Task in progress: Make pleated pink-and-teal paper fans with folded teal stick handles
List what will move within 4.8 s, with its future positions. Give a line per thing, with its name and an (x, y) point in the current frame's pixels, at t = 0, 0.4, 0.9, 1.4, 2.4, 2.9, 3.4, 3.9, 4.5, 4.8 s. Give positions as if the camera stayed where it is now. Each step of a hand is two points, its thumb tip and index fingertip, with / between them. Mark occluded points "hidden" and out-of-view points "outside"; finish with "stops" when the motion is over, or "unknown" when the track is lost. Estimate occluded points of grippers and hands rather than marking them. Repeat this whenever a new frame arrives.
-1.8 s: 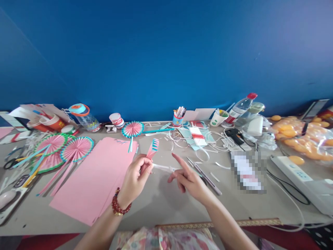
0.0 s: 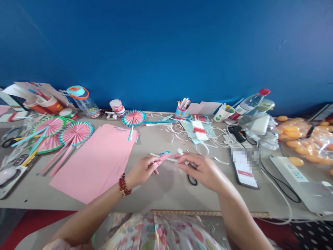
pleated pink paper with teal edges: (160, 160) (163, 164) (164, 165) (164, 165) (165, 164) (164, 165) (162, 167) (154, 177) (152, 178) (151, 174)
thin roll of white tape: (187, 164) (184, 168) (182, 162) (182, 162) (180, 158) (179, 157) (180, 153) (177, 155) stops
left hand: (159, 163)/(164, 162) (163, 166)/(166, 165) (164, 169)/(166, 165) (164, 169)/(165, 163) (161, 170)/(164, 169) (159, 171)/(163, 169) (156, 172)/(160, 163) (162, 167)/(161, 157) (164, 163)/(160, 158) (162, 161)/(162, 156)
right hand: (181, 165)/(179, 167) (172, 172)/(177, 173) (171, 162)/(176, 164) (170, 161)/(176, 163) (170, 160)/(175, 162) (169, 160)/(173, 162) (168, 160)/(170, 161) (168, 163)/(165, 162) stops

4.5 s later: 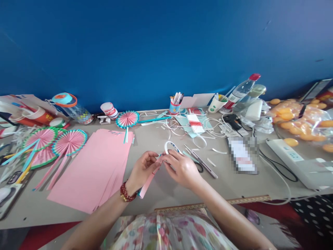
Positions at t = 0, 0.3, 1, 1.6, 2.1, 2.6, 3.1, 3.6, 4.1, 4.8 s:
pleated pink paper with teal edges: (151, 178) (150, 174) (148, 172) (149, 171) (149, 174) (148, 176) (149, 174) (154, 163) (154, 161) (144, 172)
thin roll of white tape: (173, 152) (174, 153) (175, 153) (176, 153) (180, 151) (180, 147) (174, 151) (176, 151) (176, 149) (195, 141)
left hand: (161, 161)/(158, 157) (160, 160)/(159, 155) (159, 157)/(160, 152) (159, 157)/(160, 152) (159, 161)/(160, 156) (160, 165)/(161, 161) (162, 160)/(160, 161) (161, 158)/(161, 159) (162, 156)/(160, 158) (153, 151)/(151, 154)
right hand: (167, 161)/(161, 160) (168, 161)/(162, 159) (165, 158)/(162, 154) (166, 158)/(162, 151) (163, 156)/(166, 146) (165, 160)/(167, 154) (165, 159)/(165, 159) (167, 159)/(166, 159) (168, 157)/(165, 160) (188, 149)/(184, 146)

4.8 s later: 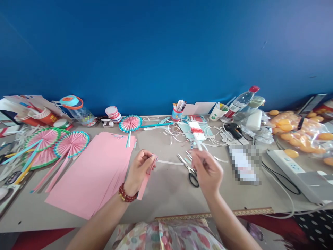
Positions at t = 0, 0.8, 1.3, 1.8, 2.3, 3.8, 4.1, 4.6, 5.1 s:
pleated pink paper with teal edges: (147, 178) (162, 178) (158, 168) (155, 163) (154, 169) (167, 152) (170, 153) (168, 155) (166, 158)
thin roll of white tape: (199, 148) (179, 152) (179, 158) (175, 160) (176, 158) (181, 169) (179, 171) (177, 181) (182, 180)
left hand: (157, 157)/(154, 159) (168, 172)/(168, 165) (161, 162)/(164, 164) (160, 165)/(163, 165) (158, 173)/(160, 156) (166, 164)/(168, 163) (164, 164)/(167, 165) (163, 165)/(164, 167) (161, 169)/(161, 170)
right hand: (192, 156)/(188, 153) (170, 160)/(176, 140) (171, 163)/(173, 146) (164, 173)/(169, 146) (169, 171)/(162, 152) (175, 169)/(168, 164) (173, 169)/(168, 168) (173, 171)/(170, 174) (175, 173)/(172, 160)

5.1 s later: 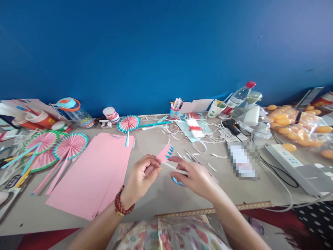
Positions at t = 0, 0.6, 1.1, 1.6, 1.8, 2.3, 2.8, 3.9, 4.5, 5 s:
pleated pink paper with teal edges: (163, 156) (165, 159) (166, 161) (164, 167) (164, 167) (163, 168) (164, 168) (163, 170) (162, 169) (155, 175)
thin roll of white tape: (180, 177) (185, 169) (184, 175) (181, 171) (180, 171) (180, 170) (180, 169) (180, 167) (176, 169) (174, 167)
left hand: (158, 167)/(159, 169) (161, 165)/(165, 164) (161, 168)/(167, 164) (161, 172)/(167, 167) (161, 172)/(166, 168) (161, 172)/(167, 165) (161, 172)/(166, 171) (161, 174)/(165, 175) (158, 173)/(159, 175) (161, 172)/(160, 167)
right hand: (173, 171)/(169, 158) (177, 168)/(178, 171) (175, 175)/(177, 176) (171, 169)/(171, 170) (171, 167)/(172, 169) (170, 166)/(171, 167) (171, 165)/(172, 168) (171, 165)/(171, 167) (170, 168)/(168, 166) (166, 164)/(166, 162)

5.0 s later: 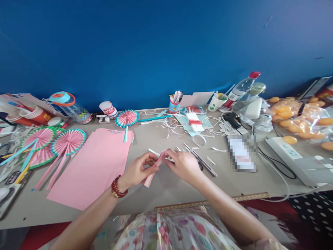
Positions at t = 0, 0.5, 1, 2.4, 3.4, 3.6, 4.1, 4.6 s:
pleated pink paper with teal edges: (155, 169) (158, 159) (157, 162) (158, 163) (158, 169) (158, 168) (157, 165) (156, 164)
left hand: (160, 166)/(160, 161) (161, 161)/(162, 153) (159, 163)/(163, 153) (159, 166)/(167, 159) (156, 176)/(166, 166) (154, 176)/(162, 163) (163, 164)/(161, 171) (163, 161)/(164, 162)
right hand: (165, 158)/(165, 156) (165, 158)/(165, 156) (164, 159)/(169, 154) (167, 161)/(172, 160) (167, 167)/(164, 158) (167, 167)/(164, 164) (168, 166)/(166, 158) (171, 162)/(170, 164)

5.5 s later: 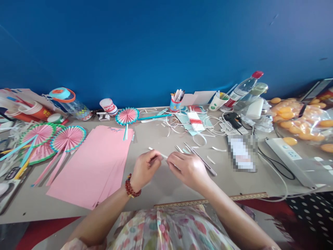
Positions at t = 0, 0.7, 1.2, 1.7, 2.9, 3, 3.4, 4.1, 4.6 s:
pleated pink paper with teal edges: (154, 162) (145, 160) (148, 159) (143, 157) (151, 153) (153, 151) (155, 150) (149, 150) (149, 148)
thin roll of white tape: (176, 166) (196, 158) (206, 154) (209, 154) (212, 156) stops
left hand: (157, 155)/(156, 160) (145, 148)/(147, 154) (144, 151)/(152, 151) (125, 140)/(134, 141) (135, 146)/(144, 142) (134, 150)/(146, 138) (152, 149)/(152, 144) (139, 142)/(140, 145) (149, 146)/(152, 144)
right hand: (173, 161)/(172, 165) (218, 148)/(210, 141) (206, 150)/(203, 147) (205, 149)/(207, 148) (158, 158)/(157, 162) (159, 156)/(157, 162) (160, 155)/(155, 157) (159, 157)/(158, 160) (157, 161)/(160, 154)

